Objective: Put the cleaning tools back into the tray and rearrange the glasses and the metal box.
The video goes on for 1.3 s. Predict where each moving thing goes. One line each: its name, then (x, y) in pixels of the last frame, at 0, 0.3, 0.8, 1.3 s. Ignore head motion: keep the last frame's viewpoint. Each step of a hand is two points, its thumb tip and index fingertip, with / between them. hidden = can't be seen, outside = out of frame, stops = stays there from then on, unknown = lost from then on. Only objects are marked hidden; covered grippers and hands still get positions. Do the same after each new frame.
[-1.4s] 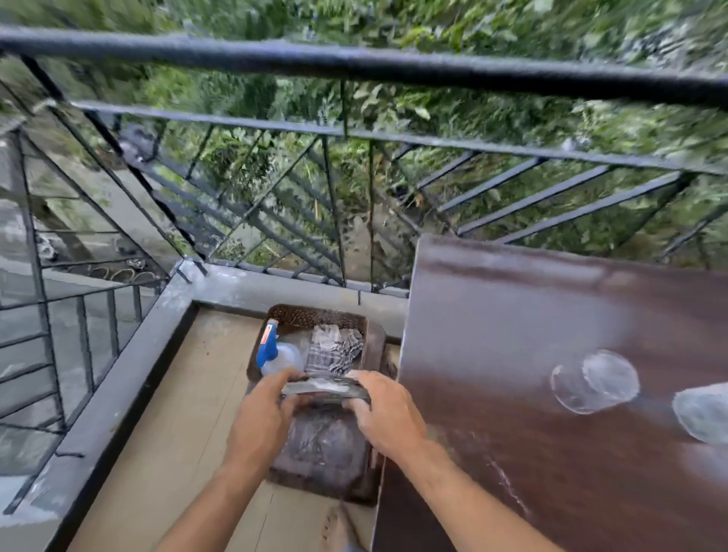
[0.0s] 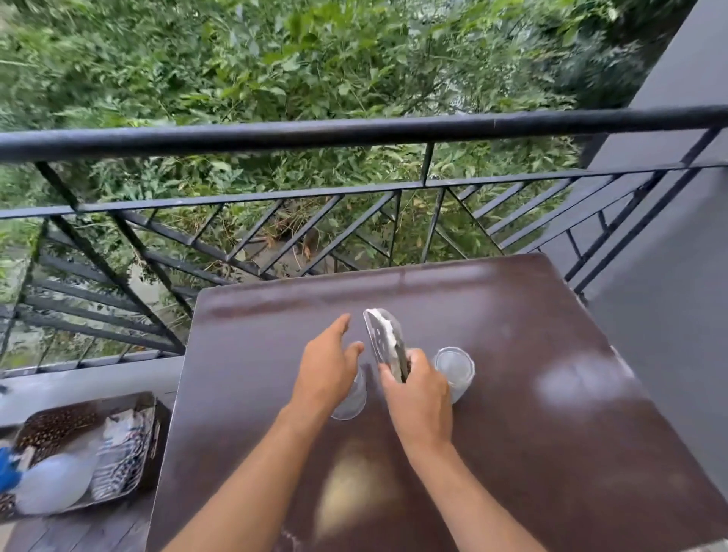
metal box with napkins: (387, 344) (397, 360) (400, 372) (400, 376)
left hand: (359, 341)/(345, 310) (368, 377)/(336, 335) (369, 401)/(333, 353) (366, 397)/(336, 352)
right hand: (383, 360)/(397, 362) (390, 381)/(410, 384) (394, 395)/(412, 393) (395, 399)/(415, 397)

